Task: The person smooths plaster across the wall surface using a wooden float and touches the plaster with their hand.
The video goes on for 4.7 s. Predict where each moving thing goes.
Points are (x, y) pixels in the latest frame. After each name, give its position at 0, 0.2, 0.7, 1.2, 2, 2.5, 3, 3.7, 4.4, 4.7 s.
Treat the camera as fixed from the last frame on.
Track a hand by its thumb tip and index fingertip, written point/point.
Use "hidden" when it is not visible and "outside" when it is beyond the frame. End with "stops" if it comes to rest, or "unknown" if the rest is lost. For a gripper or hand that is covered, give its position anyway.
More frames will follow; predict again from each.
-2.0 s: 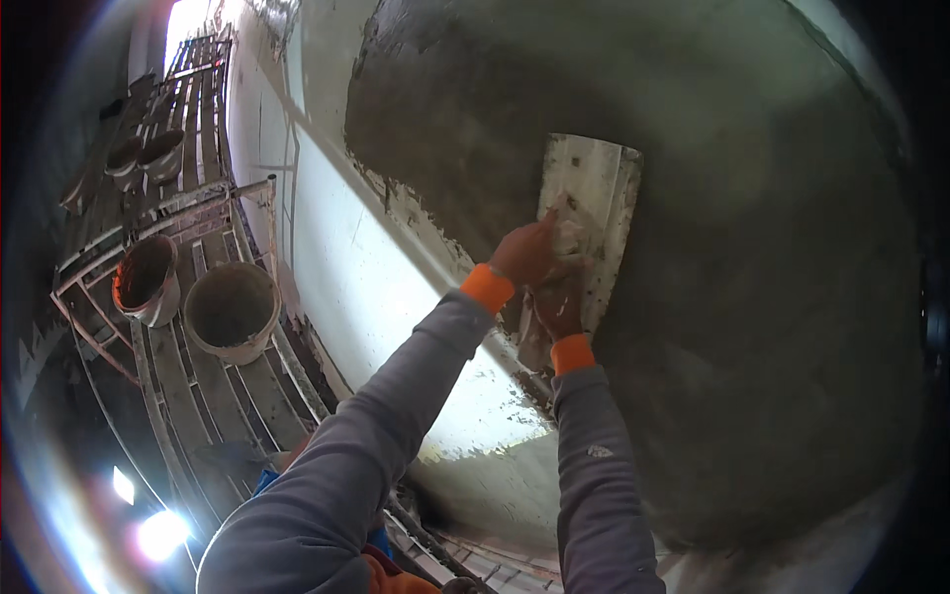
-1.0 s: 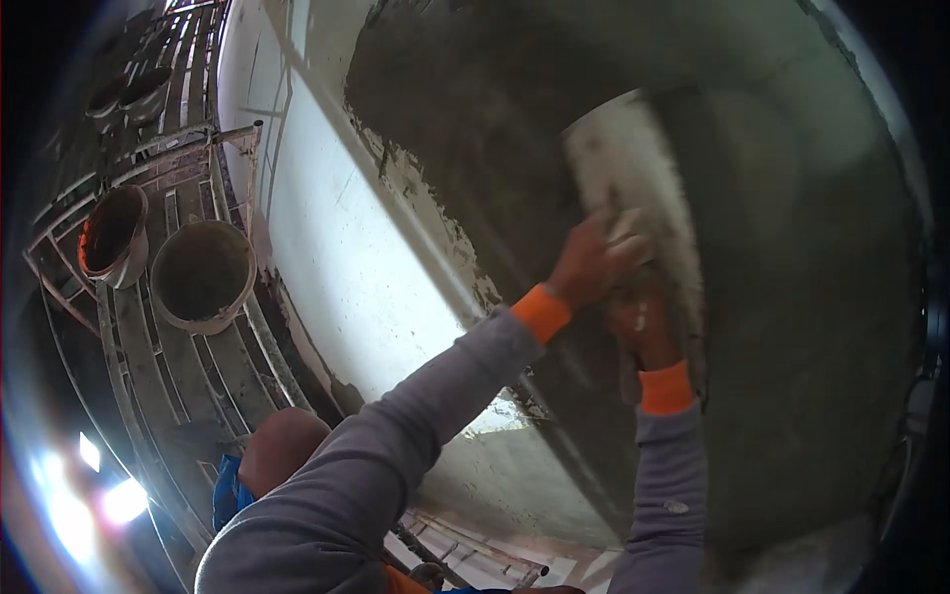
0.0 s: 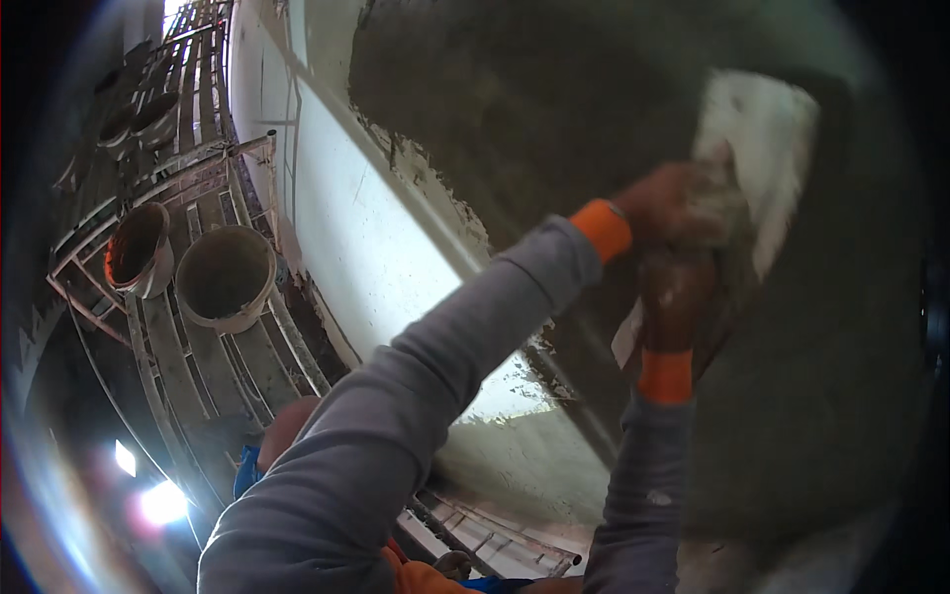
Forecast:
rectangular plastering float: (721, 208) (714, 288) (745, 361) (629, 321) (838, 480) (866, 375) (814, 470) (780, 316) (798, 340) (885, 331)
left hand: (716, 232)/(729, 180) (686, 323)/(706, 245) (718, 394)/(741, 331) (614, 315)/(594, 272) (833, 503)/(872, 443) (589, 477)/(599, 451) (528, 477)/(549, 447) (522, 487)/(550, 461) (523, 472)/(551, 446) (527, 474)/(555, 447)
right hand: (642, 250)/(652, 237) (620, 331)/(649, 306) (662, 383)/(683, 363) (599, 362)/(609, 352) (822, 481)/(818, 474) (859, 383)/(855, 386) (805, 481)/(807, 478) (812, 366)/(821, 349) (825, 382)/(840, 374) (891, 344)/(885, 360)

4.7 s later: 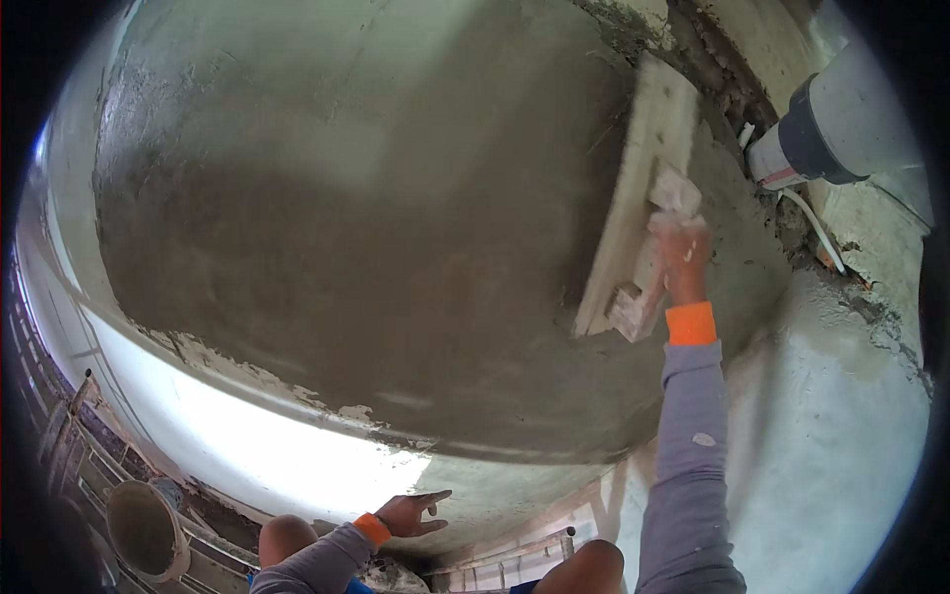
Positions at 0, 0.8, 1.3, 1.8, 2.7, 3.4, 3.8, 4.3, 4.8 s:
rectangular plastering float: (644, 205) (690, 233) (617, 319) (670, 279) (639, 307) (686, 297) (594, 287) (735, 318) (717, 298)
right hand: (658, 210)/(663, 224) (707, 265)/(724, 261) (652, 337)/(663, 325) (672, 295)/(674, 298) (655, 344)/(665, 328) (660, 338)/(679, 322) (595, 341)/(620, 324) (734, 325)/(733, 335) (727, 308)/(730, 307)

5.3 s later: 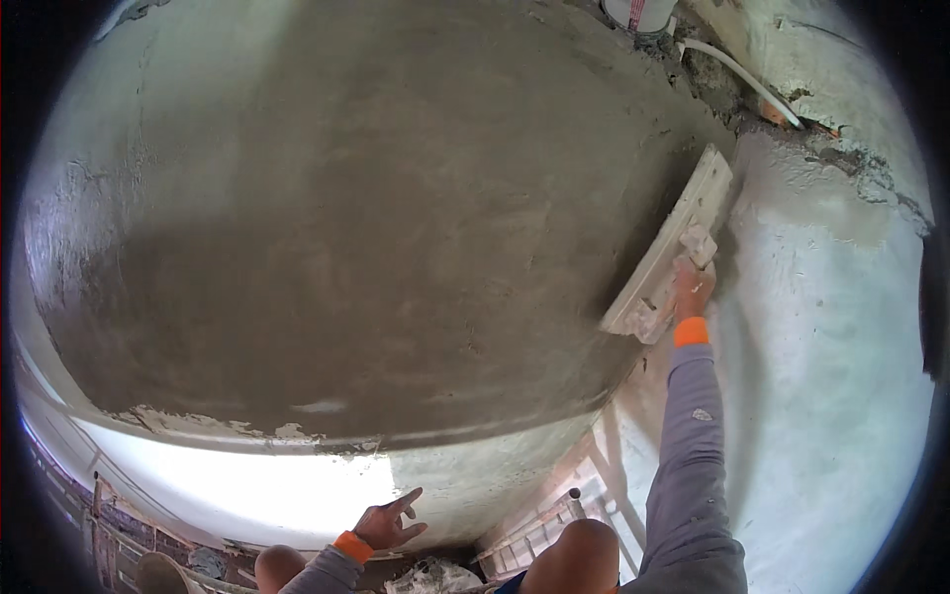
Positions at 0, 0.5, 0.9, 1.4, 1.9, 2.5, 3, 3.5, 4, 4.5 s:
rectangular plastering float: (672, 247) (631, 224) (643, 141) (660, 214) (531, 216) (524, 209) (488, 144) (697, 212) (668, 198) (684, 248)
left hand: (424, 525)/(417, 488) (438, 530)/(432, 492) (444, 526)/(437, 490) (448, 526)/(445, 489) (441, 527)/(437, 489) (441, 522)/(435, 482) (430, 513)/(423, 475) (422, 523)/(414, 486) (438, 527)/(427, 491) (437, 528)/(429, 489)
right hand: (683, 250)/(686, 251) (652, 250)/(653, 249) (678, 168)/(695, 157) (669, 234)/(680, 228) (591, 238)/(588, 214) (569, 244)/(583, 226) (507, 173)/(543, 149) (708, 214)/(714, 226) (684, 208)/(693, 208) (693, 252)/(698, 249)

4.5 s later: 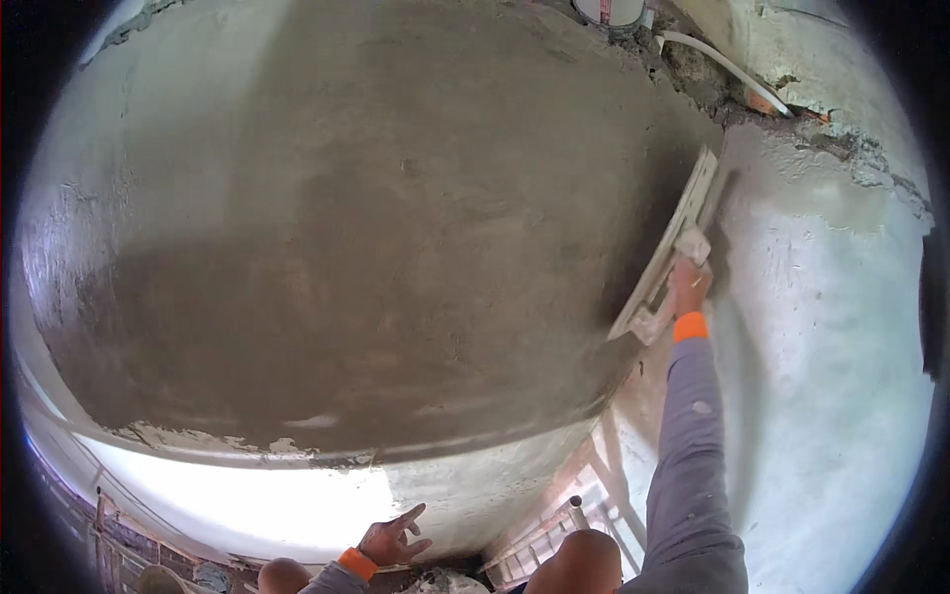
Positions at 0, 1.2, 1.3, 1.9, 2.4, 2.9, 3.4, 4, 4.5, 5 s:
rectangular plastering float: (668, 247) (654, 222) (635, 201) (347, 272) (563, 130) (570, 245) (514, 169) (669, 212) (611, 217) (231, 220)
left hand: (429, 542)/(420, 503) (444, 550)/(439, 510) (440, 548)/(433, 509) (433, 538)/(427, 497) (430, 533)/(422, 492) (439, 538)/(433, 499) (430, 535)/(420, 493) (428, 544)/(420, 504) (440, 541)/(436, 500) (426, 536)/(420, 494)
right hand: (677, 250)/(683, 247) (665, 224)/(665, 229) (650, 208)/(651, 216) (413, 302)/(425, 295) (618, 161)/(632, 135) (616, 261)/(615, 225) (521, 208)/(554, 178) (687, 209)/(685, 219) (621, 231)/(629, 223) (246, 215)/(268, 219)

